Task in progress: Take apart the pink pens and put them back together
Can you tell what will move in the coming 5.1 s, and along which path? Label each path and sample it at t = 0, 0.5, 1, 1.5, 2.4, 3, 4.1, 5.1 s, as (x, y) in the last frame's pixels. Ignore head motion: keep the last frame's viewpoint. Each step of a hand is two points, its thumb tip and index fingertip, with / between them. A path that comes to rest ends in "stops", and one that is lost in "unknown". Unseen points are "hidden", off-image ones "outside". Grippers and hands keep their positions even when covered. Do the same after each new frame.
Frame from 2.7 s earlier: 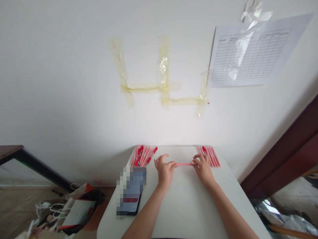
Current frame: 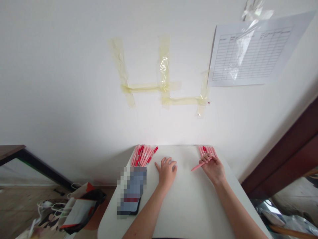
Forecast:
pink pen: (201, 164) (201, 164) (201, 160) (204, 153) hidden hidden (200, 154) (200, 154)
left hand: (174, 168)/(177, 164) (174, 168)/(177, 164) (174, 168)/(177, 164) (175, 167)/(177, 164) (175, 167)/(177, 164) (175, 168)/(177, 164) (151, 157)/(152, 156) (150, 154)/(151, 152)
right hand: (211, 156)/(210, 159) (213, 154)/(209, 158) (204, 158)/(205, 150) (201, 147)/(205, 143) (198, 148)/(199, 147) (198, 148)/(201, 147) (186, 167)/(182, 160) (186, 167)/(182, 161)

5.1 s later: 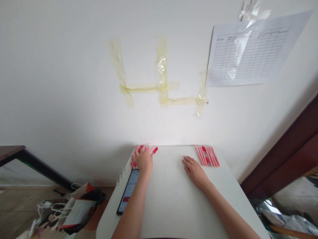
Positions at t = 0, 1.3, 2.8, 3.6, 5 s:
left hand: (149, 154)/(150, 152) (174, 166)/(174, 166) (172, 165)/(174, 167) stops
right hand: (185, 167)/(181, 161) (190, 163)/(187, 162) (191, 162)/(189, 161) stops

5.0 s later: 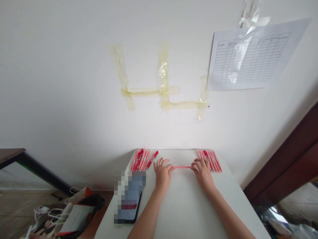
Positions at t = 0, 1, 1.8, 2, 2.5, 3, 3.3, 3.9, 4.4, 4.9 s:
pink pen tube section: (187, 167) (187, 166) (187, 166) (187, 166) (187, 166) (189, 164) (191, 163) (193, 161) (192, 162) (186, 167)
left hand: (172, 168)/(173, 169) (171, 167)/(173, 168) (171, 167)/(173, 167) (171, 167)/(173, 167) (171, 167)/(173, 167) (169, 166)/(171, 166) (167, 165)/(169, 165) (168, 168)/(168, 169) (170, 168)/(168, 168) (177, 173)/(178, 172)
right hand: (192, 166)/(192, 165) (192, 166)/(191, 163) (192, 166)/(192, 165) (191, 166)/(192, 162) (192, 166)/(191, 162) (195, 164)/(193, 162) (197, 163)/(196, 161) (199, 163)/(198, 161) (198, 163)/(197, 161) (195, 166)/(191, 162)

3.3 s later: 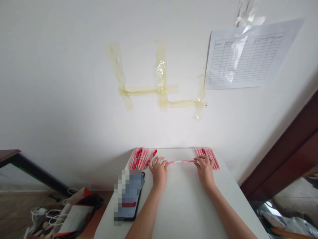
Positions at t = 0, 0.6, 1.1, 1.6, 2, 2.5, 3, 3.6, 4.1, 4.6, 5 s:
pink pen tube section: (189, 161) (192, 160) (190, 161) (185, 166) (184, 166) (187, 165) (190, 164) (188, 167) stops
left hand: (166, 164)/(168, 164) (167, 167)/(167, 168) (168, 167)/(167, 167) (176, 172)/(177, 171) stops
right hand: (196, 161)/(194, 159) (197, 161)/(196, 159) (197, 162)/(195, 159) (193, 164)/(190, 161) (192, 165)/(189, 162) (193, 164)/(190, 161) (193, 159)/(194, 160) (187, 159)/(189, 159) (188, 158)/(188, 156) (182, 169)/(180, 169) (182, 167)/(181, 167)

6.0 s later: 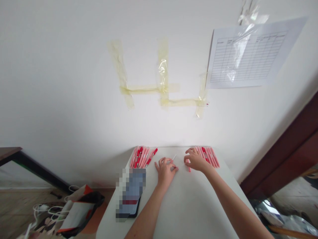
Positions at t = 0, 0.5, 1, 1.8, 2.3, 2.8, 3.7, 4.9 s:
white pen refill: (174, 157) (174, 157) (174, 157) (175, 156) (175, 156) (174, 157) (184, 165) (181, 167)
left hand: (177, 170)/(176, 170) (175, 170)/(175, 169) (172, 170)/(174, 169) (180, 170)/(179, 172) (182, 169)/(180, 169) (171, 165)/(170, 163) (178, 167)/(178, 167) (167, 163)/(167, 162)
right hand: (186, 163)/(186, 164) (186, 164)/(183, 166) (186, 164)/(183, 167) (192, 163)/(190, 164) (193, 164)/(190, 163) (195, 163)/(192, 162) (191, 165)/(188, 165) (189, 159)/(187, 160)

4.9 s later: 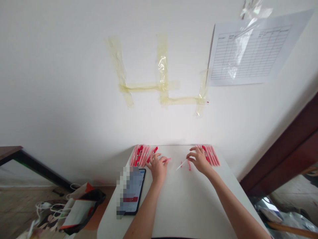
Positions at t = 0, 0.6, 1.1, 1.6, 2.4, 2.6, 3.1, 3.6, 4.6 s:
right hand: (189, 157)/(187, 159) (180, 157)/(178, 159) (180, 157)/(178, 159) (179, 158)/(177, 156) (177, 161)/(175, 161) (176, 161)/(175, 162) (176, 161)/(175, 162) (179, 159)/(179, 160) (177, 162)/(175, 162)

